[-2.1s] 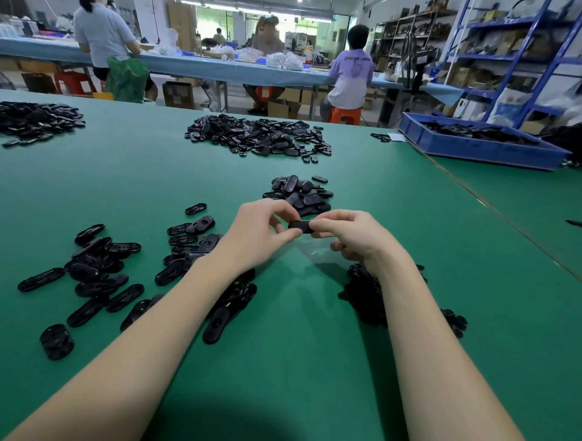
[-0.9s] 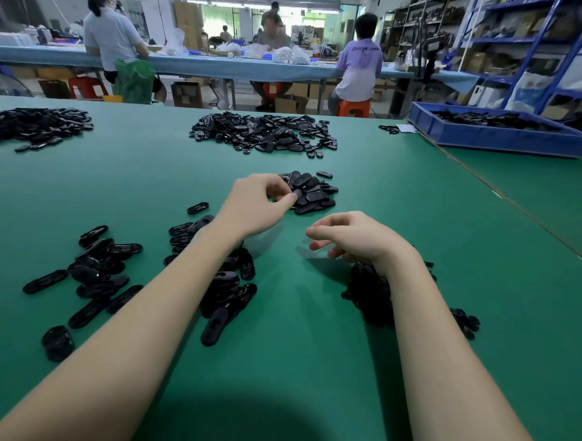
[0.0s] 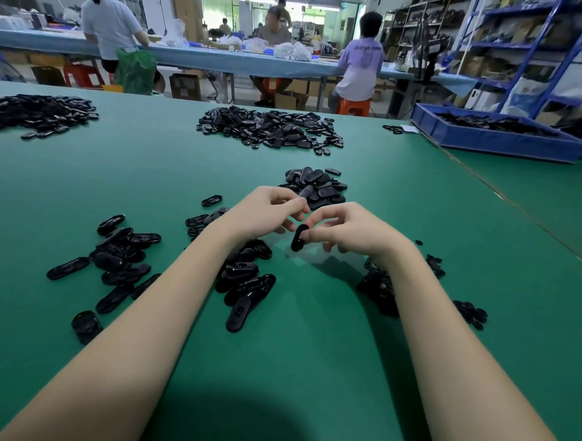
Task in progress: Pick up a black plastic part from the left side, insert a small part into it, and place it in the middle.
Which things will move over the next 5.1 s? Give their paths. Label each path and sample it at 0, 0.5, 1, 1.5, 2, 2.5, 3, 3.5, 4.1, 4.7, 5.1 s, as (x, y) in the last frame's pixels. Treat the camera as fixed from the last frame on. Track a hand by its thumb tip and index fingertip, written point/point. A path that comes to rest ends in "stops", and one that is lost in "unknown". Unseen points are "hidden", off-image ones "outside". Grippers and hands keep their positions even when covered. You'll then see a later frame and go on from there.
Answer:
black oval plastic part: (299, 237) (327, 218) (326, 219) (326, 217) (327, 216) (327, 218) (327, 216) (328, 215) (324, 218) (320, 217) (317, 219)
small black round insert: hidden hidden (367, 256) (351, 221) (338, 210) (337, 213) (337, 211) (334, 212) hidden hidden hidden
left hand: (303, 200)/(308, 214) (320, 215)/(320, 215) (318, 223)/(321, 215) (318, 220)/(322, 212) (319, 219)/(323, 210) (320, 218)/(322, 212) (318, 217)/(320, 211) (323, 218)/(323, 211) (318, 217)/(323, 213) (319, 226)/(322, 218) (321, 226)/(322, 220)
right hand: (299, 236)/(305, 234) (338, 210)/(330, 212) (368, 258)/(369, 254) (352, 221)/(356, 220) (341, 211)/(340, 210) (342, 216)/(333, 212) (338, 215)/(338, 215) (336, 214)/(337, 215) (326, 213)/(334, 216) (325, 221)/(331, 224) (319, 223)/(334, 225)

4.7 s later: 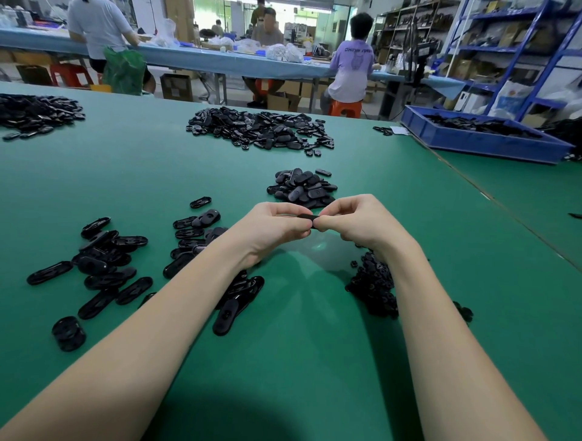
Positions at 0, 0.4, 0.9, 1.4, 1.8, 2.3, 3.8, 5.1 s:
black oval plastic part: (308, 218) (306, 220) (303, 198) (303, 180) hidden hidden hidden hidden
black oval plastic part: hidden hidden hidden hidden hidden (255, 250) (312, 230) (316, 220)
small black round insert: hidden hidden hidden hidden hidden hidden (351, 263) (326, 219)
left hand: (308, 227)/(311, 220) (310, 228)/(311, 221) (308, 200)/(306, 191) (308, 181)/(302, 175) (289, 203)/(286, 209) (255, 257)/(262, 247) (306, 237)/(309, 226) (311, 228)/(310, 211)
right hand: (314, 223)/(320, 225) (308, 225)/(323, 226) (325, 203)/(326, 212) (320, 214)/(320, 222) (309, 225)/(310, 230) (296, 236)/(299, 239) (348, 266)/(349, 259) (328, 223)/(327, 219)

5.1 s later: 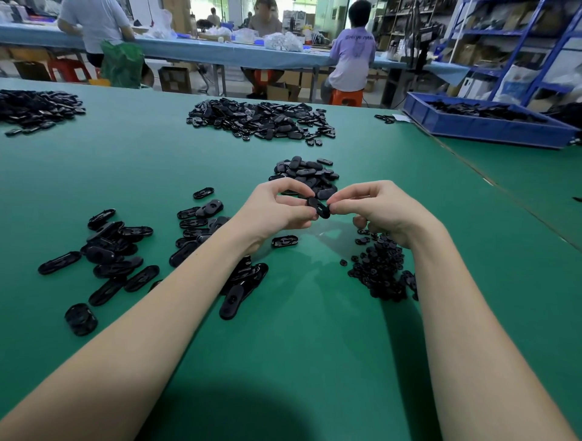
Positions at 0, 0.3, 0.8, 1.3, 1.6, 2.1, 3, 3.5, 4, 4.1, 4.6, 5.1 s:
black oval plastic part: (318, 207) (319, 205) (321, 205) (321, 206) (323, 207) (316, 209) (308, 206) (311, 211) (307, 161) (307, 161) hidden hidden
left hand: (313, 215)/(312, 199) (314, 218)/(312, 199) (317, 217)/(317, 198) (319, 218)/(320, 200) (316, 215)/(318, 199) (314, 216)/(318, 207) (311, 215)/(311, 206) (311, 218)/(313, 208) (304, 161)/(303, 158) (303, 157)/(304, 155) (306, 171)/(305, 173) (295, 248)/(303, 235)
right hand: (330, 210)/(329, 206) (327, 210)/(330, 204) (329, 210)/(329, 206) (329, 212)/(329, 208) (324, 207)/(328, 204) (318, 212)/(322, 209) (315, 210)/(324, 212) (322, 203)/(323, 203) (330, 216)/(329, 218) (332, 214)/(330, 216) (332, 213)/(331, 217) (338, 258)/(341, 252)

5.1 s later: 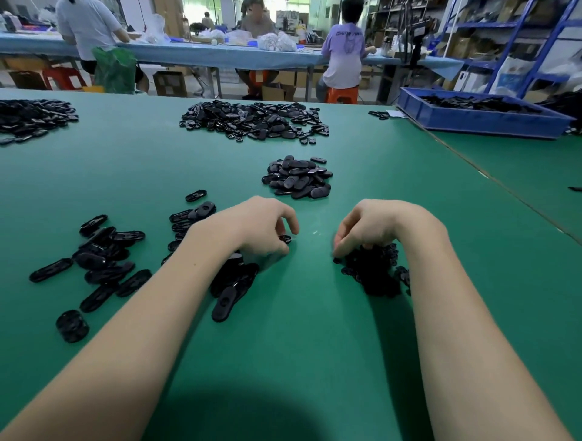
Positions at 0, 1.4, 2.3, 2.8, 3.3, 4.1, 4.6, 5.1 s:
black oval plastic part: (283, 240) (304, 196) (306, 200) (309, 198) (308, 199) (302, 200) (298, 195) (299, 196)
small black round insert: (336, 259) (313, 198) (314, 195) (315, 196) hidden hidden hidden hidden
left hand: (288, 248)/(295, 234) (303, 205)/(296, 193) (299, 204)/(300, 189) (305, 208)/(300, 192) (310, 212)/(310, 193) (305, 209)/(304, 199) (302, 205)/(302, 193) (303, 205)/(302, 193)
right hand: (331, 256)/(335, 250) (315, 203)/(317, 201) (314, 201)/(316, 199) (316, 202)/(317, 201) (314, 204)/(318, 201) (310, 204)/(317, 205) (307, 196)/(314, 198) (308, 199)/(313, 200)

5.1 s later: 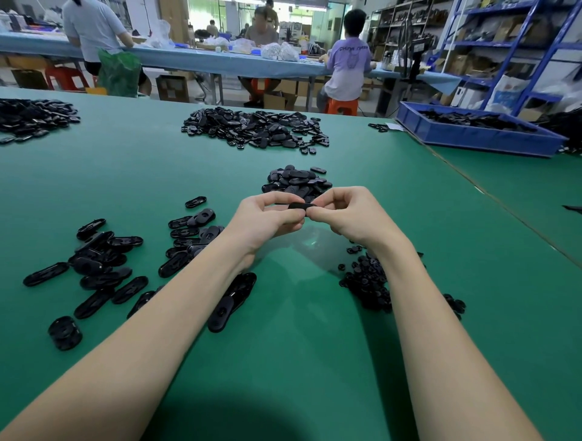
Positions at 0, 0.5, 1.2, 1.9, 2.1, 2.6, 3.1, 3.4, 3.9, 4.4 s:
black oval plastic part: (299, 206) (299, 205) (299, 201) (299, 187) (304, 176) hidden hidden hidden hidden hidden
black oval plastic part: (243, 286) (243, 286) (243, 286) (243, 286) (243, 286) (243, 286) (243, 286) (255, 279) (300, 234) (308, 235)
left hand: (303, 216)/(302, 204) (302, 215)/(301, 204) (300, 210)/(300, 200) (296, 190)/(297, 180) (294, 176)/(298, 171) (295, 184)/(292, 188) (294, 207)/(296, 221) (292, 205)/(291, 225) (294, 220)/(302, 232) (306, 232)/(312, 225)
right hand: (308, 210)/(313, 211) (308, 208)/(313, 210) (307, 206)/(312, 208) (313, 216)/(315, 216) (316, 216)/(317, 216) (301, 234)/(304, 238) (257, 282)/(249, 270) (262, 282)/(262, 271) (310, 231)/(308, 228) (314, 234)/(316, 226)

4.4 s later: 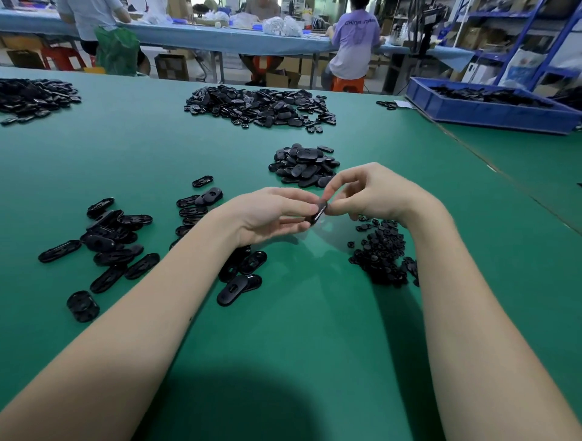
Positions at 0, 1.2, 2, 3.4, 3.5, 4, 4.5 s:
black oval plastic part: (317, 213) (305, 198) (321, 197) (316, 199) (314, 195) (311, 196) (305, 193)
small black round insert: hidden (313, 206) (324, 194) hidden hidden hidden hidden
left hand: (315, 210)/(321, 203) (308, 207)/(306, 190) (314, 192)/(318, 189) (308, 196)/(314, 190) (306, 194)/(314, 186) (308, 204)/(309, 192) (308, 201)/(308, 194)
right hand: (324, 211)/(326, 203) (315, 209)/(316, 207) (326, 198)/(325, 197) (319, 200)/(325, 197) (317, 193)/(322, 194) (315, 197)/(318, 199) (312, 199)/(319, 200)

